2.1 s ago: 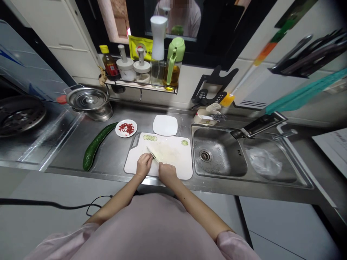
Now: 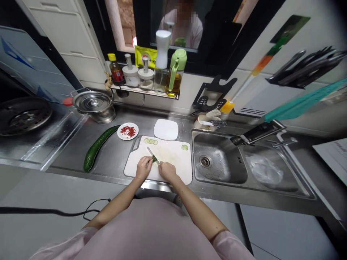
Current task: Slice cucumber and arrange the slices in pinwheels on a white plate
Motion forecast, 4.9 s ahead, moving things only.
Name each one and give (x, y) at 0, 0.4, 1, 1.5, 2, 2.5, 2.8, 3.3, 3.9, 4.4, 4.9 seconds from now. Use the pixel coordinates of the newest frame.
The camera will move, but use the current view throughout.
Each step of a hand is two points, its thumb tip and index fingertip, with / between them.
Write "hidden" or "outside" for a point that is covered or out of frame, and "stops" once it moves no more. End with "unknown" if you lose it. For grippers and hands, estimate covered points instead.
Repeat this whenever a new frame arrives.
black-handled kitchen knife: (158, 162) (171, 162) (178, 166) (179, 168) (180, 168) (178, 165) (174, 165) (172, 168) (168, 166) (161, 167) (158, 167)
thin cucumber slice: (155, 157) (164, 154) (168, 158) (159, 145) stops
left hand: (151, 160)/(153, 160) (149, 155)/(148, 150) (166, 155)/(166, 154) (157, 145)/(158, 144) (157, 141)/(158, 141) (146, 142)/(146, 140) (148, 155)/(148, 152) (149, 162)/(151, 159) (150, 160)/(152, 158) (151, 161)/(153, 160) (150, 161)/(153, 162)
right hand: (161, 165)/(161, 166) (173, 166)/(173, 161) (178, 169)/(178, 160) (180, 173)/(181, 164) (181, 172)/(182, 164) (181, 169)/(180, 167) (176, 168)/(176, 167) (174, 170)/(174, 170) (168, 169)/(169, 170) (165, 170)/(165, 171) (163, 173)/(162, 173)

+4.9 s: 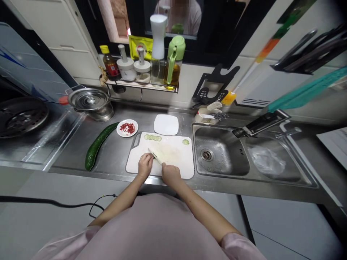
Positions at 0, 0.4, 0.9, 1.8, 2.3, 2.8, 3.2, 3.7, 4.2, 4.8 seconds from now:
black-handled kitchen knife: (160, 162) (160, 162) (158, 160) (159, 159) (159, 159) (158, 157) (169, 157) (179, 153) (181, 160) (184, 161)
thin cucumber slice: hidden hidden hidden hidden hidden hidden hidden (169, 145) (165, 145) (162, 138)
left hand: (152, 157)/(154, 158) (152, 157)/(154, 159) (152, 157)/(154, 159) (152, 157)/(154, 158) (152, 157)/(155, 158) (153, 157)/(155, 157) (151, 156)/(152, 154) (162, 143)/(162, 139) (164, 145)/(164, 146) (160, 137)/(161, 138)
right hand: (165, 168)/(164, 168) (165, 168)/(163, 167) (164, 167)/(162, 167) (164, 166)/(161, 165) (164, 165)/(161, 164) (163, 163)/(161, 162) (171, 160)/(170, 159) (181, 158)/(181, 148) (182, 164)/(182, 155) (185, 166)/(185, 158)

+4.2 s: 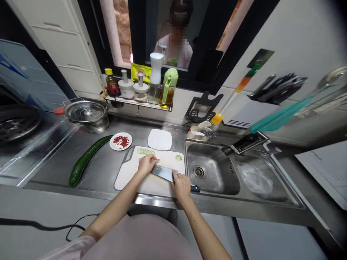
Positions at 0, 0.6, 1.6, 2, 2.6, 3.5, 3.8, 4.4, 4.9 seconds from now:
black-handled kitchen knife: (172, 176) (175, 178) (175, 177) (170, 175) (154, 178) (150, 178) (149, 175) stops
thin cucumber slice: (157, 160) (155, 153) stops
left hand: (156, 160)/(156, 161) (153, 151)/(153, 153) (150, 148)/(151, 148) (135, 156)/(136, 155) (144, 172)/(146, 172) stops
right hand: (173, 181)/(173, 171) (176, 182)/(177, 174) (177, 182)/(177, 174) (172, 177)/(171, 174) (157, 180)/(158, 182) (156, 184)/(154, 184) (155, 183)/(153, 182) stops

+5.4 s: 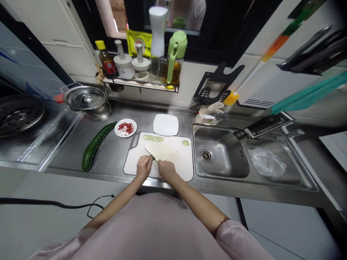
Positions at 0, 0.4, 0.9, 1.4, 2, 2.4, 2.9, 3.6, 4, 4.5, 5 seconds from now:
black-handled kitchen knife: (156, 160) (159, 161) (173, 161) (177, 164) (184, 166) (184, 166) (183, 165) (166, 163) (160, 165) (158, 164) (157, 163)
thin cucumber slice: hidden hidden (163, 152) (166, 157) (164, 141) stops
left hand: (152, 159)/(153, 159) (152, 159)/(153, 158) (147, 155)/(146, 150) (167, 156)/(167, 155) (163, 140)/(163, 140) (162, 138)/(163, 138) (160, 134)/(160, 135) (150, 158)/(152, 157) (152, 159)/(154, 159) (151, 159)/(152, 161) (151, 159)/(152, 162)
right hand: (162, 165)/(160, 165) (164, 164)/(163, 164) (176, 165)/(175, 156) (179, 166)/(177, 157) (185, 172)/(186, 163) (185, 172)/(186, 162) (185, 171)/(185, 162) (167, 165)/(168, 166) (163, 169)/(163, 169) stops

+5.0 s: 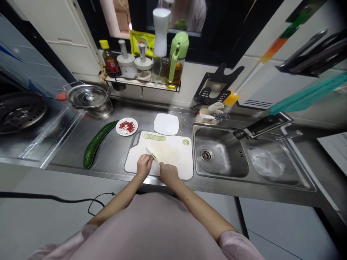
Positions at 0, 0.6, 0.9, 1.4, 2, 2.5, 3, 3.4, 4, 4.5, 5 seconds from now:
black-handled kitchen knife: (158, 161) (157, 160) (158, 160) (158, 159) (157, 158) (174, 160) (178, 163) (181, 166) (184, 168) (185, 168) (185, 164)
thin cucumber slice: hidden hidden hidden hidden hidden (166, 153) (167, 158) (170, 149) (168, 140) stops
left hand: (152, 157)/(153, 160) (152, 157)/(153, 160) (152, 158)/(153, 159) (152, 157)/(154, 159) (152, 157)/(153, 157) (150, 151)/(149, 146) (168, 155)/(168, 154) (170, 148)/(169, 148) (167, 137)/(168, 139) (155, 131)/(155, 129) (155, 160)/(153, 153)
right hand: (164, 168)/(162, 168) (163, 167)/(161, 166) (162, 167)/(161, 166) (162, 166)/(161, 165) (162, 163)/(161, 163) (179, 163)/(176, 155) (181, 165)/(178, 157) (184, 167)/(182, 160) (186, 173)/(186, 163) (188, 173)/(188, 164) (188, 168)/(187, 161)

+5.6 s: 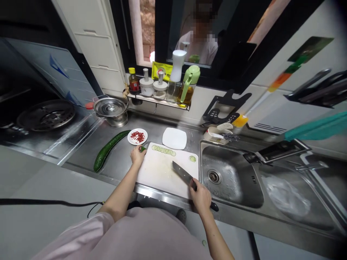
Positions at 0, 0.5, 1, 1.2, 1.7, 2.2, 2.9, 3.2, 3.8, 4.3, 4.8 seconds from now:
black-handled kitchen knife: (191, 181) (191, 180) (196, 185) (197, 188) (197, 187) (189, 183) (177, 183) (177, 184) (174, 182) (173, 182) (170, 179)
thin cucumber slice: (173, 154) (173, 154) (173, 154) (171, 155) (165, 159) (160, 162) (158, 165) stops
left hand: (145, 149)/(142, 146) (148, 151)/(144, 145) (173, 153)/(175, 151) (175, 153)/(177, 154) (175, 152)/(177, 153) (159, 162)/(158, 161) (155, 164)/(155, 163) stops
right hand: (192, 185)/(193, 179) (193, 183)/(193, 177) (199, 189)/(200, 184) (200, 190)/(200, 187) (199, 191)/(200, 187) (189, 185)/(189, 184) (178, 183)/(178, 185) (178, 183)/(179, 185) (175, 183)/(176, 184) (176, 185)/(174, 184) (175, 183)/(172, 182)

